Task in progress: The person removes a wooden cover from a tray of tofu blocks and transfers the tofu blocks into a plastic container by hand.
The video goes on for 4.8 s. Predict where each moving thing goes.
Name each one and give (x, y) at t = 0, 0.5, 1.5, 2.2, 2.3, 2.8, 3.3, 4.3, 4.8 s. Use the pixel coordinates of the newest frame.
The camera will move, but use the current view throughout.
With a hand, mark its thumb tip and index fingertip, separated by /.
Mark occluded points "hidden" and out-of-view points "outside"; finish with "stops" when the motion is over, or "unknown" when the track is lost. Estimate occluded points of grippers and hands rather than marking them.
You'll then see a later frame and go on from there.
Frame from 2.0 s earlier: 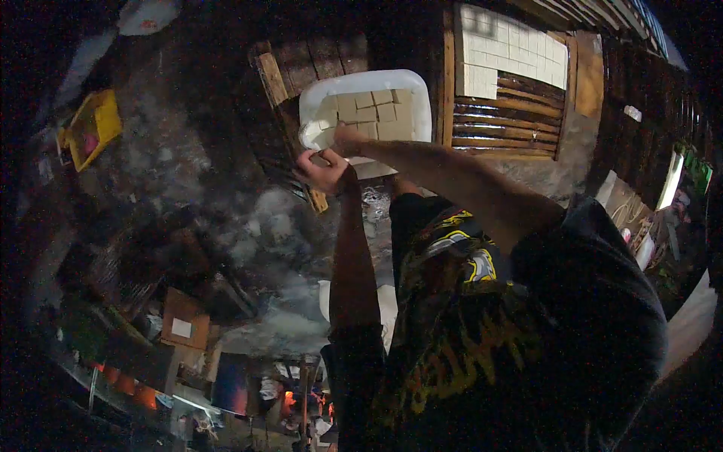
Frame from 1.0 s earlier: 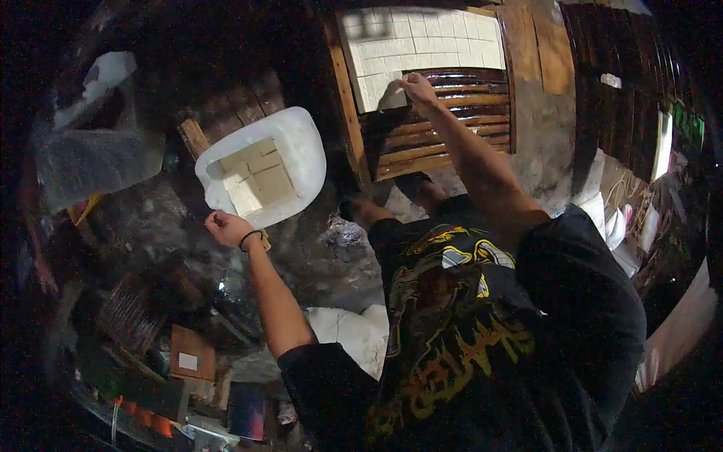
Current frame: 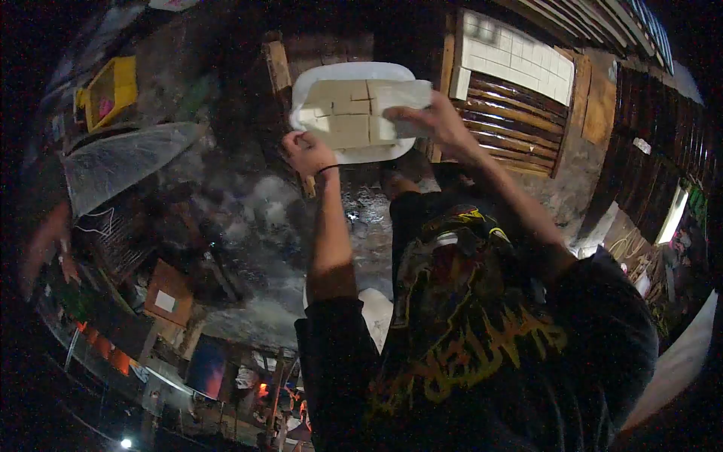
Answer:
white tofu slab: (401, 110) (346, 127) hidden hidden hidden hidden hidden hidden hidden
white tofu slab: hidden hidden hidden hidden hidden hidden (529, 93) (546, 89) (560, 93)
left hand: (304, 134)/(299, 133) (311, 131)/(304, 132) (303, 134)/(300, 134) (295, 134)/(294, 133) (296, 134)/(294, 132) (305, 133)/(299, 134) (307, 131)/(301, 130) (272, 158)/(266, 163) (267, 170)/(261, 175)
right hand: (397, 112)/(396, 102) (343, 127)/(344, 129) (363, 110)/(369, 104) (464, 77)/(473, 79) (454, 86)/(461, 83) (325, 115)/(328, 100) (337, 106)/(328, 93) (557, 82)/(563, 88) (554, 88)/(550, 85)

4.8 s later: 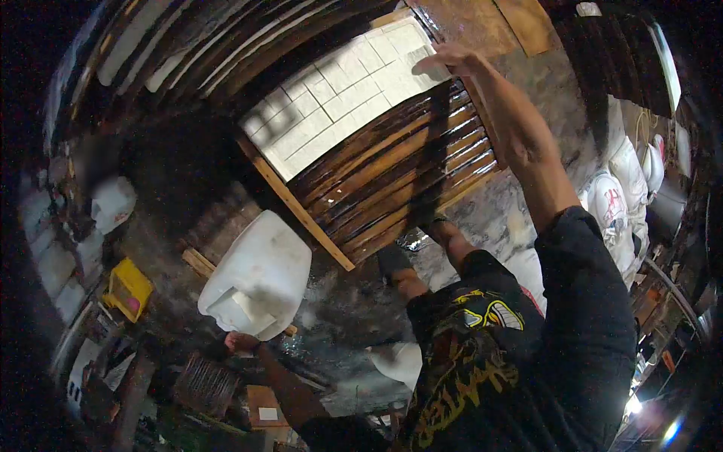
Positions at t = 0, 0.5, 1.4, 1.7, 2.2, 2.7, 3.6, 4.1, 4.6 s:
white tofu slab: (428, 66) (443, 129) (259, 292) (279, 285) hidden hidden hidden hidden hidden
white tofu slab: hidden hidden hidden hidden (374, 109) (374, 109) (398, 83) (393, 87) (364, 178)
left hand: (235, 342)/(237, 343) (233, 329)/(233, 331) (236, 324)/(235, 324) (235, 326)/(232, 326) (237, 324)/(232, 326) (233, 327)/(230, 327) (234, 331)/(234, 329) (230, 330)/(230, 329) (228, 331)/(226, 331)
right hand: (420, 64)/(418, 61) (440, 120)/(437, 120) (273, 285)/(267, 272) (287, 281)/(284, 264) (274, 292)/(275, 273) (269, 295)/(268, 286) (396, 67)/(409, 66) (389, 88)/(382, 87) (347, 195)/(351, 180)

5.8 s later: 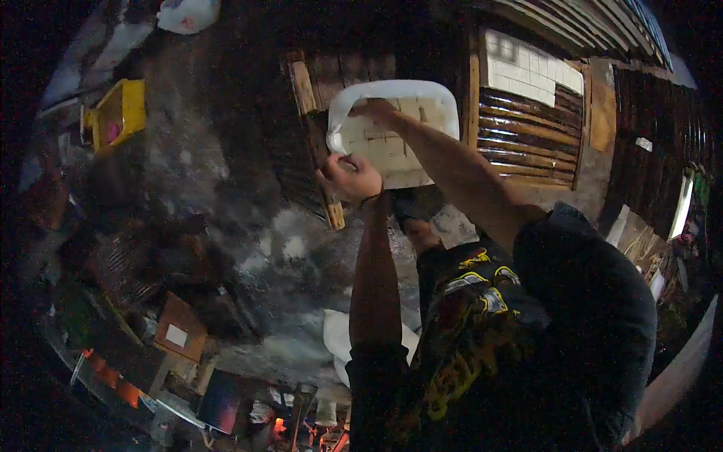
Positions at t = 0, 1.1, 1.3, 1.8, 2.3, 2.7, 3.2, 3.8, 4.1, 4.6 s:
white tofu slab: (546, 96) (546, 96) (546, 96) (533, 94) (543, 88) (541, 121) (385, 122) (390, 112) (389, 109) hidden
left hand: (347, 157)/(343, 155) (342, 157)/(340, 156) (343, 155)/(340, 156) (328, 157)/(326, 163) (332, 161)/(329, 165) (338, 158)/(335, 155) (348, 153)/(341, 153) (356, 150)/(342, 150) (355, 150)/(345, 151) (349, 155)/(343, 155)
right hand: (346, 127)/(348, 108) (412, 149)/(406, 135) (537, 108)/(534, 103) (541, 83)/(542, 88) (547, 89)/(538, 86) (535, 121)/(528, 115) (375, 120)/(373, 115) (376, 106)/(385, 96) (375, 106)/(379, 99) (379, 112)/(383, 105)

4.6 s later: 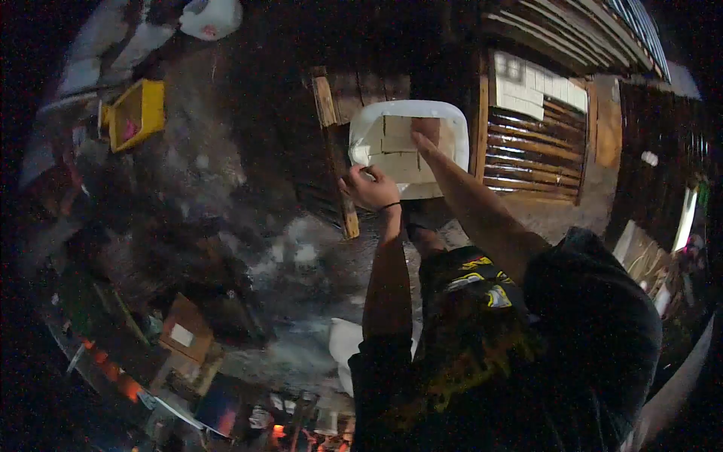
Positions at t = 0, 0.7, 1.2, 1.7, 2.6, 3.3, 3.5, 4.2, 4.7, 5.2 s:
white tofu slab: (533, 108) (533, 108) (535, 105) (536, 101) (541, 132) (405, 142) (429, 140) hidden hidden hidden
right hand: (397, 128)/(400, 121) (548, 109)/(544, 107) (539, 98)/(537, 102) (534, 98)/(527, 96) (537, 127)/(531, 125) (408, 125)/(400, 129) (433, 116)/(418, 118) (439, 118)/(426, 117) (427, 124)/(423, 124) (472, 147)/(461, 143)

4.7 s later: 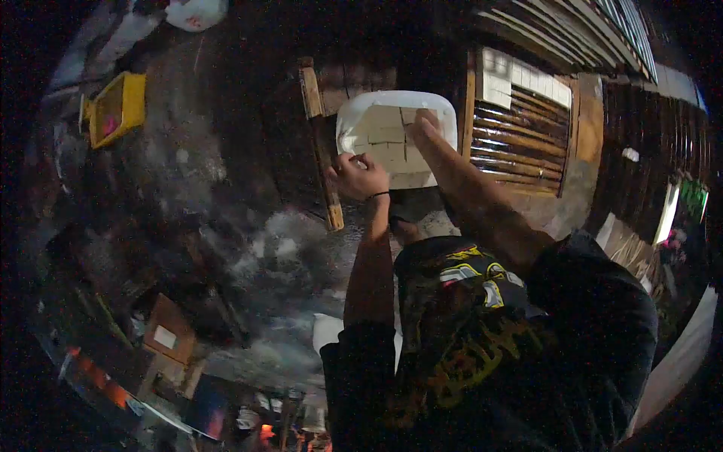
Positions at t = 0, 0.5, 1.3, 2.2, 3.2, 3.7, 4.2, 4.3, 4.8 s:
white tofu slab: (500, 92) (500, 92) (500, 93) (450, 135) (372, 145) hidden hidden hidden hidden
left hand: (361, 154)/(355, 154) (356, 157)/(351, 157) (346, 159)/(343, 163) (354, 162)/(349, 161) (364, 157)/(355, 158) stops
right hand: (415, 114)/(411, 115) (463, 137)/(452, 133) (510, 88)/(505, 88) (455, 149)/(450, 130) (363, 157)/(361, 155) (397, 138)/(400, 130) (414, 131)/(429, 117) (413, 130)/(431, 117) (422, 120)/(428, 120)

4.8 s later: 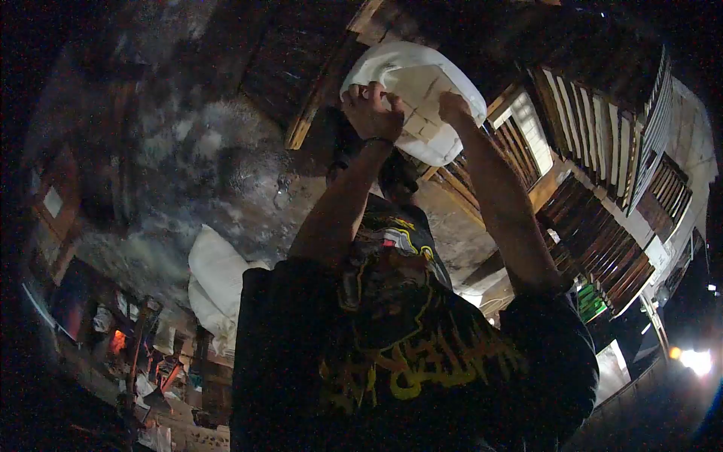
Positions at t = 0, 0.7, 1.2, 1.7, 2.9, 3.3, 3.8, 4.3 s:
narrow white tofu block: (502, 118) (502, 118) (504, 119) (444, 125) hidden hidden hidden hidden
left hand: (391, 97)/(382, 92) (389, 96)/(384, 91) (384, 93)/(382, 91) (389, 94)/(380, 91) (359, 87)/(353, 86) (356, 83)/(347, 83) (353, 81)/(345, 81) (349, 84)/(341, 83)
right hand: (437, 101)/(441, 104) (524, 123)/(517, 120) (505, 107)/(509, 114) (442, 127)/(446, 118) (532, 179)/(531, 179) (545, 157)/(544, 163) (551, 167)/(549, 162) (545, 164)/(541, 158)

